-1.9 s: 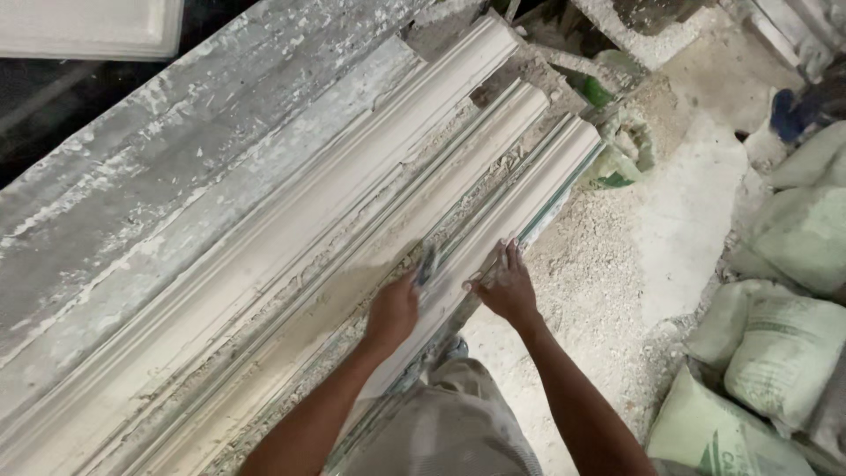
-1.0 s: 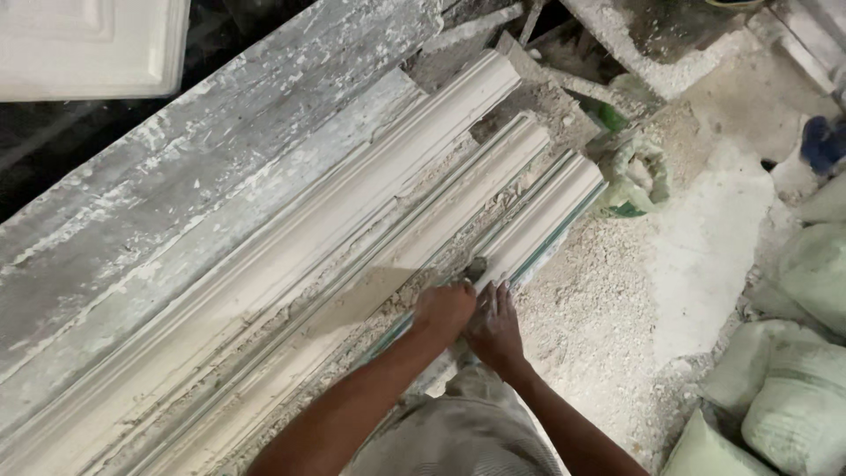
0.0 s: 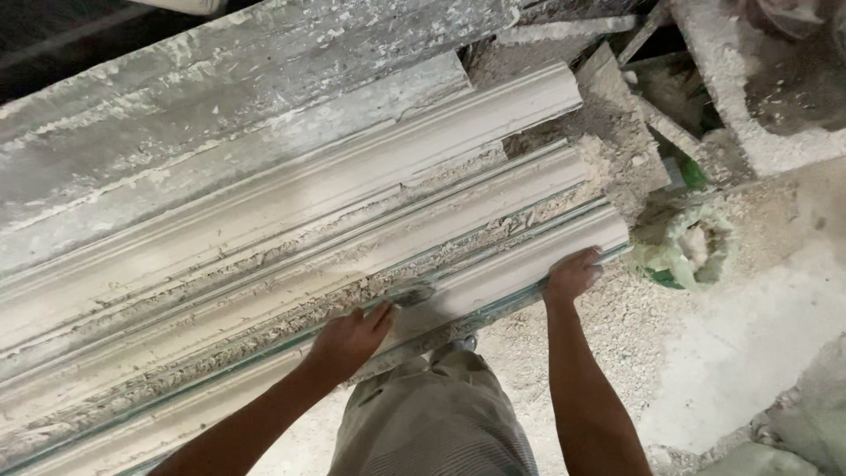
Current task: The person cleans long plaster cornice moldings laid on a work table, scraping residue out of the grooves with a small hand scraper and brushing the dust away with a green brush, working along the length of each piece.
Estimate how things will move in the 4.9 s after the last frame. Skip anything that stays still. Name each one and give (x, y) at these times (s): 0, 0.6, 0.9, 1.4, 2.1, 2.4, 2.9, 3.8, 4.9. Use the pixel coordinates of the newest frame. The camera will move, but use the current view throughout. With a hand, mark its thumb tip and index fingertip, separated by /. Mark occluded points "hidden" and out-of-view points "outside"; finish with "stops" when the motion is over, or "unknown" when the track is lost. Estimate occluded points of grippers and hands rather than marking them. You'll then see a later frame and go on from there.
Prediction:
small hand scraper: (407, 297) (448, 278) (490, 264) (498, 258) (522, 239) (582, 224) (567, 227) (455, 256) outside
left hand: (368, 324)/(391, 304) (414, 304)/(425, 284) (461, 293)/(462, 277) (476, 278)/(479, 265) (511, 258)/(511, 249) (568, 256)/(558, 249) (571, 251)/(565, 247) (432, 278)/(431, 271) outside
right hand: (603, 240)/(586, 254) (600, 243)/(591, 260) (599, 243)/(584, 257) (596, 241)/(585, 258) (599, 234)/(586, 254) (592, 238)/(578, 255) (592, 242)/(579, 261) (589, 245)/(579, 258) outside

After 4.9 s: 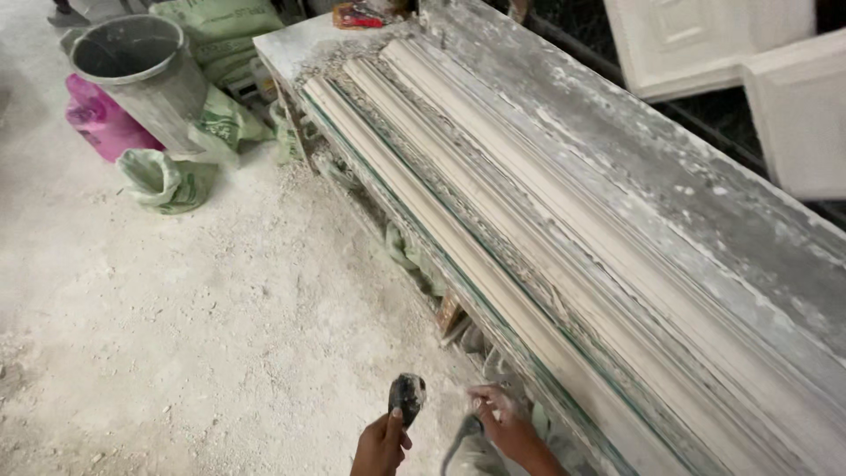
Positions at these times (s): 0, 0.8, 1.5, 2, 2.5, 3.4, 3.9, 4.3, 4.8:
small hand scraper: (404, 399) (356, 199) (396, 126) (393, 124) (399, 126) (399, 116) (391, 119) (379, 99) (389, 100)
left hand: (402, 408)/(410, 436) (361, 205)/(364, 218) (385, 132)/(394, 124) (378, 132)/(381, 125) (380, 134)/(387, 123) (371, 132)/(376, 116) (364, 108)/(370, 116) (363, 101)/(370, 107) (380, 92)/(387, 96)
right hand: (482, 399)/(477, 397) (363, 220)/(369, 200) (393, 126)/(402, 125) (388, 116)/(396, 116) (385, 109)/(394, 112) (397, 110)/(400, 125) (391, 121)/(391, 129) (389, 148)/(394, 155) (438, 217)/(458, 218)

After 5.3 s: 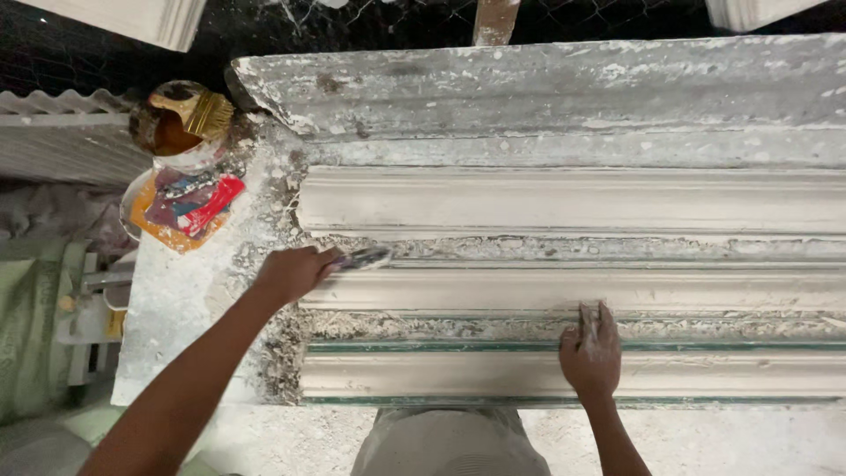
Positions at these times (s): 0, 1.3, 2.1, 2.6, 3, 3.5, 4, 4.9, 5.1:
small hand scraper: (357, 260) (362, 281) (435, 280) (471, 262) (437, 266) (459, 270) (486, 272) (495, 280) (499, 276)
left hand: (338, 266)/(341, 253) (344, 295)/(357, 281) (400, 291)/(414, 277) (450, 274)/(456, 267) (427, 271)/(432, 265) (441, 277)/(450, 271) (458, 278)/(466, 268) (468, 281)/(485, 272) (467, 281)/(484, 269)
right hand: (572, 328)/(583, 304) (577, 337)/(594, 312) (583, 338)/(596, 309) (586, 337)/(596, 309) (586, 344)/(593, 317) (586, 347)/(594, 319) (585, 349)/(594, 322) (581, 355)/(592, 329) (583, 357)/(594, 327)

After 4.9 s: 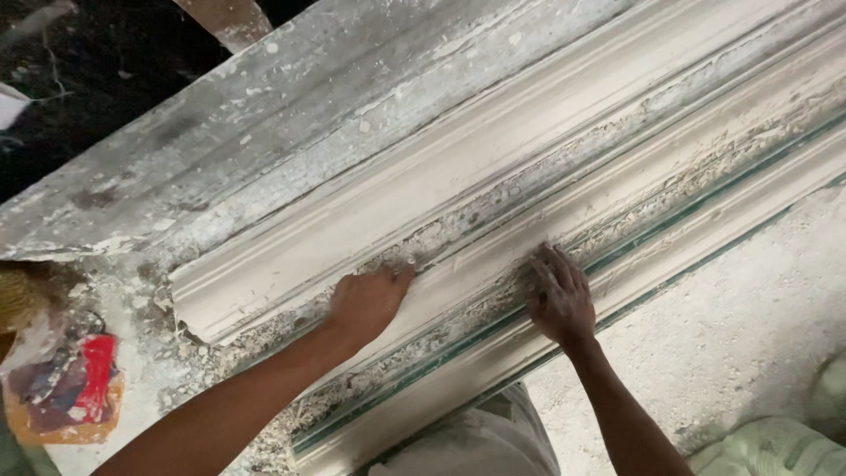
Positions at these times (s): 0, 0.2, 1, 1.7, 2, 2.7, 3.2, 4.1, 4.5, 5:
small hand scraper: (416, 270) (418, 265) (424, 264) (450, 251) (442, 251) (508, 217) (402, 257) (514, 188) (552, 195) (657, 133)
left hand: (391, 288)/(403, 267) (389, 290)/(400, 267) (398, 284)/(411, 265) (417, 266)/(431, 256) (412, 277)/(421, 257) (493, 234)/(499, 217) (399, 278)/(394, 269) (502, 215)/(503, 196) (510, 236)/(542, 203) (633, 159)/(620, 163)
right hand: (536, 286)/(534, 257) (538, 287)/(535, 254) (540, 285)/(535, 256) (535, 287)/(536, 255) (540, 283)/(537, 259) (528, 289)/(530, 263) (591, 261)/(587, 242) (686, 183)/(689, 157) (692, 181)/(694, 161) (684, 186)/(692, 161)

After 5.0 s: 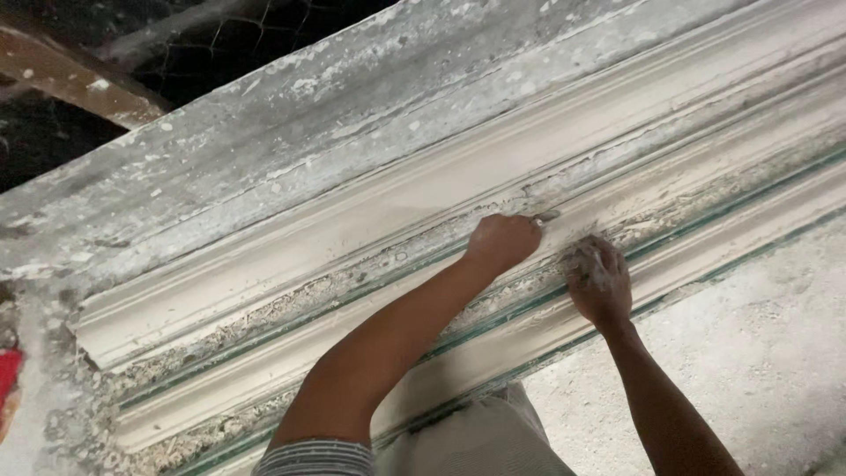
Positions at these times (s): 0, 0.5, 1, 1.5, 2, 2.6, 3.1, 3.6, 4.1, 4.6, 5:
small hand scraper: (543, 218) (445, 266) (521, 225) (652, 143) (513, 230) (570, 189) (760, 96) (579, 206) (691, 148) (785, 109) (656, 166)
left hand: (521, 239)/(515, 241) (421, 289)/(440, 269) (498, 240)/(508, 228) (626, 173)/(622, 169) (491, 254)/(511, 228) (550, 206)/(560, 189) (733, 121)/(729, 112) (560, 228)/(581, 206) (660, 169)/(671, 158) (752, 135)/(747, 136) (628, 191)/(649, 172)
right hand: (575, 268)/(581, 247) (572, 268)/(579, 247) (574, 268)/(578, 245) (547, 291)/(552, 256) (709, 200)/(720, 171) (714, 203)/(722, 171) (704, 211)/(707, 186) (804, 154)/(818, 127) (813, 153)/(826, 119) (806, 157)/(822, 124) (806, 153)/(825, 117)

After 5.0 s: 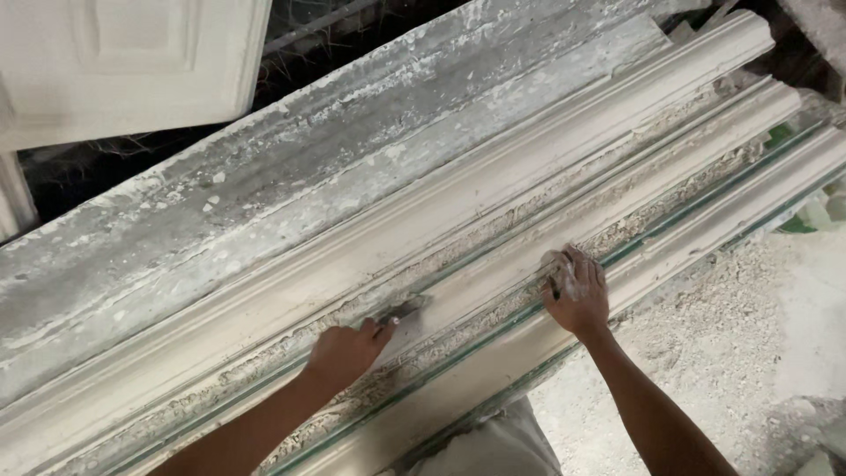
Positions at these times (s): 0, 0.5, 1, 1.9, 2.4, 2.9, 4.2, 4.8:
small hand scraper: (402, 311) (524, 238) (574, 212) (517, 242) (589, 201) (571, 213) (605, 169) (598, 176)
left hand: (370, 342)/(396, 318) (501, 259)/(506, 248) (547, 238)/(544, 232) (485, 269)/(508, 250) (558, 234)/(577, 209) (559, 239)/(564, 221) (594, 187)/(587, 190) (581, 192)/(583, 181)
right hand: (548, 283)/(556, 249) (546, 287)/(553, 255) (650, 226)/(651, 202) (661, 215)/(669, 184) (663, 214)/(670, 185) (659, 216)/(671, 187) (664, 219)/(666, 189) (736, 150)/(750, 127)

